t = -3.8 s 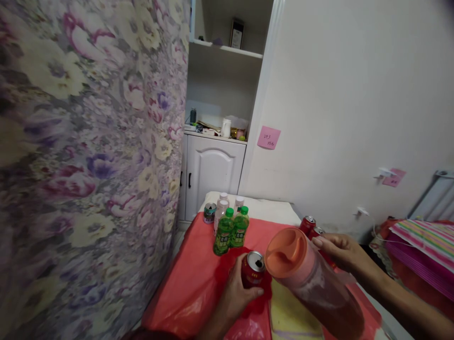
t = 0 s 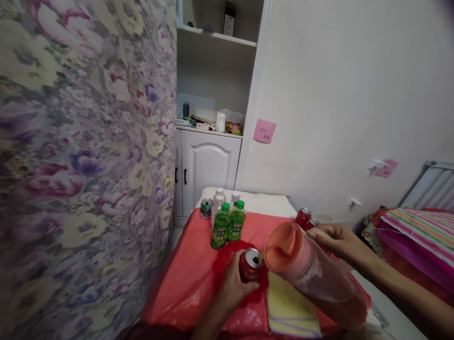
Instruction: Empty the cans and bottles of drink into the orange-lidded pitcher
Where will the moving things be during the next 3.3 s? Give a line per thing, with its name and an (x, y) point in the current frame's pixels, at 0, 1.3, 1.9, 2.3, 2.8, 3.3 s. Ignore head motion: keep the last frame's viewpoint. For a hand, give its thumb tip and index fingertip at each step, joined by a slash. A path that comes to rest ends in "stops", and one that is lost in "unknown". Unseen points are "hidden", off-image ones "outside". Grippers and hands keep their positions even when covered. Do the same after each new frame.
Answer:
clear pitcher with orange lid: (311, 273) (309, 275) (300, 277) (291, 271) (298, 255) hidden
red drink can: (250, 264) (250, 265) (248, 264) (245, 263) (237, 260) (234, 261)
left hand: (255, 287)/(250, 252) (256, 288)/(251, 252) (259, 282)/(250, 250) (256, 278)/(246, 248) (249, 268)/(237, 244) (250, 264)/(234, 245)
right hand: (308, 232)/(324, 248) (303, 233)/(323, 249) (306, 239)/(323, 254) (311, 243)/(326, 261) (330, 243)/(333, 260) unknown

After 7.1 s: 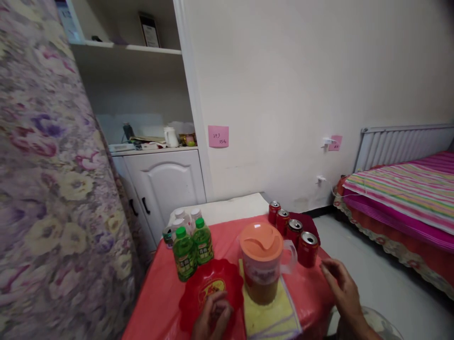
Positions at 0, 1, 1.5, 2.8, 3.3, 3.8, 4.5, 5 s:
teal drink can: (169, 238) (169, 238) (169, 238) (169, 238) (165, 239) (146, 273) (192, 298) (197, 298)
left hand: (226, 306)/(226, 297) (227, 299)/(226, 295) (225, 299)/(223, 295) (173, 239)/(163, 234) (174, 242)/(166, 238) (155, 272)/(144, 272) (198, 296)/(183, 284) (201, 304)/(189, 285)
right hand: (322, 266)/(322, 262) (288, 245)/(293, 260) (289, 246)/(293, 261) unknown

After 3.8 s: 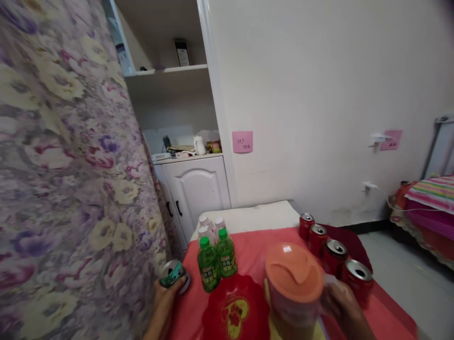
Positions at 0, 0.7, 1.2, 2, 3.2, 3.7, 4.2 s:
teal drink can: (175, 278) (215, 318) (219, 320) (217, 321) (220, 323) (233, 291) (237, 304)
left hand: (183, 277)/(174, 273) (221, 314)/(207, 295) (224, 325)/(213, 297) (225, 324)/(215, 299) (225, 331)/(214, 296) (240, 303)/(229, 269) (247, 321)/(239, 282)

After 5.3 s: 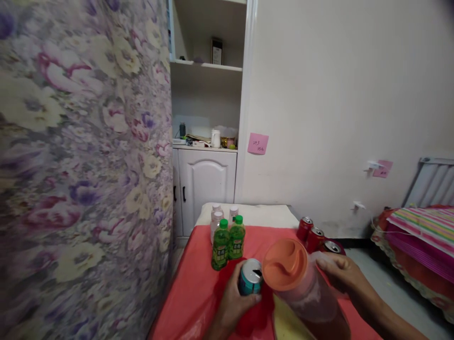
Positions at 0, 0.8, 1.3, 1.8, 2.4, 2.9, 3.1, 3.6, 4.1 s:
left hand: (261, 297)/(253, 262) (255, 304)/(250, 266) stops
right hand: (316, 259)/(326, 275) (307, 254)/(326, 267) (303, 253)/(323, 266) stops

